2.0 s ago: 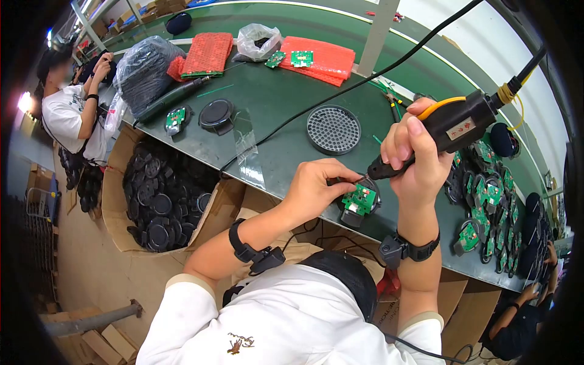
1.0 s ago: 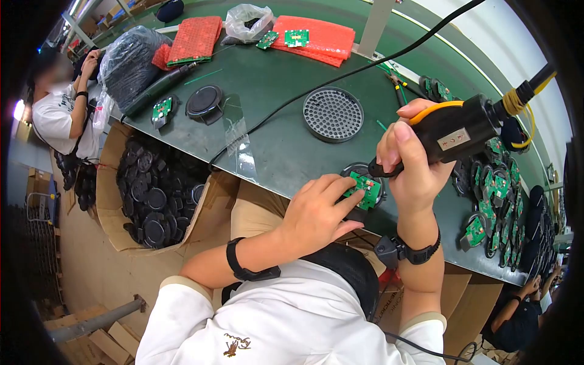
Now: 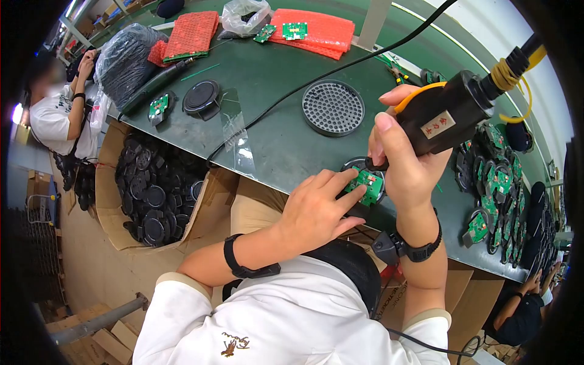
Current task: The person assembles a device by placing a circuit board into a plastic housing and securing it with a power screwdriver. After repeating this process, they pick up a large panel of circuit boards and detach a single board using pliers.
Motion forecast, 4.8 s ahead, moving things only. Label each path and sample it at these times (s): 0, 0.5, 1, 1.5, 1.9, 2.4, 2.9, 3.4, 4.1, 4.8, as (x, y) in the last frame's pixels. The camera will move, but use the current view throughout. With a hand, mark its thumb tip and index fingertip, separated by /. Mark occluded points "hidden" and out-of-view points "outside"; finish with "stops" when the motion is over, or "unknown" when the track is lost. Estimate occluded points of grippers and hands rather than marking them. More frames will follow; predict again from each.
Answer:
black and orange power screwdriver: (438, 117) (435, 116) (435, 117) (447, 111) (516, 69) (495, 48) stops
black housing with fitted circuit board: (365, 184) (365, 183) (363, 184) (364, 185) (363, 187) (374, 195) (370, 205) stops
left hand: (356, 222)/(363, 191) (356, 222)/(362, 192) (357, 222)/(364, 190) (356, 223)/(363, 189) (351, 222)/(360, 189) (355, 234)/(357, 209) (353, 212)/(360, 175) (347, 211)/(358, 177) (347, 218)/(359, 182) (351, 210)/(356, 173)
right hand: (379, 113)/(386, 93) (373, 119)/(381, 97) (372, 128)/(383, 111) (394, 113)/(395, 77) (469, 84)/(475, 65) (392, 203)/(401, 178) (393, 208)/(405, 180) (391, 209)/(403, 180) (390, 214)/(405, 185) (378, 233)/(383, 220)

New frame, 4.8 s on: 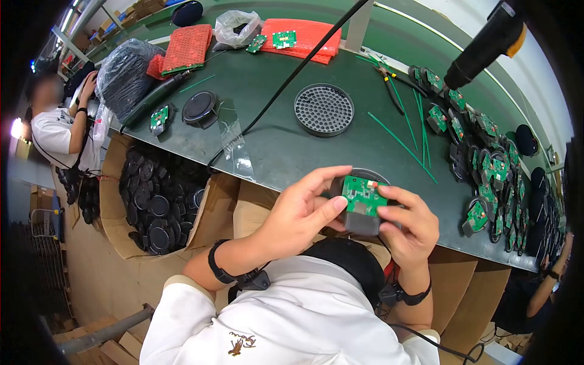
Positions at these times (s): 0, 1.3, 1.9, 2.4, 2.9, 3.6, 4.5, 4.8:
black housing with fitted circuit board: (363, 200) (363, 210) (364, 211) (365, 212) (367, 211) (364, 206) (423, 207) (507, 231)
left hand: (343, 201)/(346, 167) (356, 228)/(346, 203) (356, 228)/(353, 201) (356, 231)/(355, 201) (357, 228)/(356, 201) (343, 221)/(359, 213) (343, 194)/(356, 188) (333, 180)/(342, 178)
right hand: (372, 223)/(374, 210) (375, 220)/(381, 205) (375, 222)/(386, 208) (375, 221)/(384, 208) (376, 221)/(385, 208) (375, 232)/(389, 215) (441, 227)/(447, 220) (503, 248)/(505, 247)

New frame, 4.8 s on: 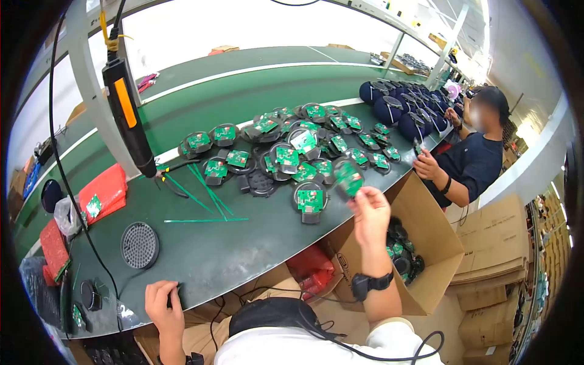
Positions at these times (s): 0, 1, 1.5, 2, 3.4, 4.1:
black housing with fitted circuit board: (348, 178) (381, 162) (377, 161) hidden hidden hidden
round black plastic housing: (89, 295) (89, 295) (89, 295) (89, 295) (83, 294) (185, 278)
left hand: (172, 290)/(172, 286) (175, 289)/(175, 285) (175, 289)/(174, 285) (176, 295)/(173, 288) (92, 304)/(79, 303) (160, 313)/(153, 314)
right hand: (357, 193)/(360, 189) (390, 154)/(389, 151) (385, 153)/(384, 152) (230, 263)/(235, 260) (219, 270)/(223, 270) (192, 276)/(183, 272)

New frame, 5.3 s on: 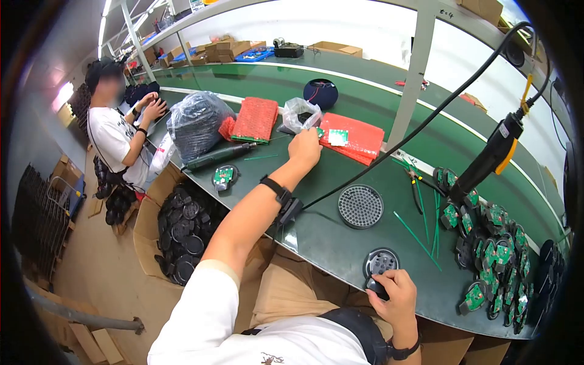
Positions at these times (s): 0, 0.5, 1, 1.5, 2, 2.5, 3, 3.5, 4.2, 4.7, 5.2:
green circuit board: (318, 133) (314, 156) (374, 276) (376, 273) (387, 263) (385, 277) (386, 268) (385, 267) (382, 267) (389, 266) hidden
left hand: (319, 147)/(314, 139) (300, 158)/(301, 158) (359, 265)/(362, 263) (362, 275)/(366, 263) (367, 274)/(373, 253) (371, 288)/(387, 270) (370, 280)/(383, 260) (371, 275)/(383, 256) (361, 285)/(381, 261) (377, 282)/(387, 264) (375, 280)/(387, 265)
right hand: (367, 293)/(377, 278) (377, 288)/(384, 281) (389, 279)/(391, 273) (385, 283)/(393, 268) (397, 269)/(403, 256) (391, 275)/(394, 262) (391, 272)/(397, 259) (389, 277)/(396, 259) (389, 283)/(392, 265) (392, 280)/(394, 268) (387, 283)/(391, 268)

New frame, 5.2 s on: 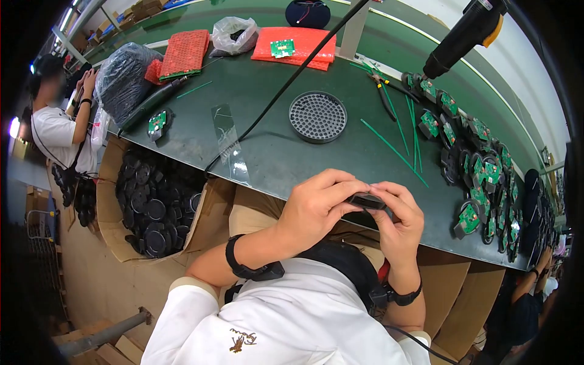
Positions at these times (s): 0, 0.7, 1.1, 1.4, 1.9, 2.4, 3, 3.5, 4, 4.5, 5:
round black plastic housing: (364, 200) (367, 202) (365, 204) (366, 201) (363, 209) (363, 202) (348, 194) (347, 193) (350, 192) stops
green circuit board: hidden hidden hidden hidden hidden (365, 190) (348, 194) (347, 193) (350, 192) stops
left hand: (353, 206)/(365, 185) (352, 204)/(364, 186) (354, 207)/(365, 189) (354, 204)/(365, 187) (353, 209)/(362, 192) (349, 201)/(359, 186) (339, 221)/(344, 199) (342, 230)/(342, 198) (348, 228)/(347, 196) stops
right hand: (369, 208)/(371, 189) (371, 210)/(374, 191) (370, 210)/(374, 194) (372, 208)/(374, 192) (375, 212)/(373, 199) (369, 209)/(374, 194) (363, 218)/(359, 199) (354, 196)/(362, 185) (357, 194)/(362, 181) stops

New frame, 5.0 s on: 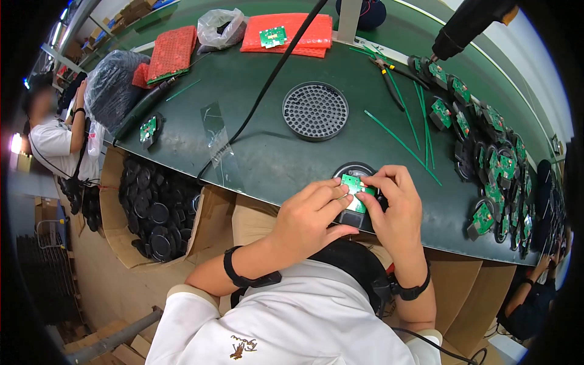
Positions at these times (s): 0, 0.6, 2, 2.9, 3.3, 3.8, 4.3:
black and orange power screwdriver: (470, 23) (470, 23) (504, 9) hidden (488, 99) (475, 104) (452, 132)
left hand: (351, 234)/(346, 201) (349, 232)/(349, 201) (303, 105)/(304, 96) (345, 170)/(347, 163) (349, 171)/(354, 157) (351, 174)/(353, 158) (349, 233)/(349, 195)
right hand: (363, 194)/(369, 181) (365, 192)/(367, 179) (472, 0)/outside (523, 107)/(470, 41) (440, 101)/(413, 62) (416, 109)/(402, 71) (386, 139)/(397, 108)

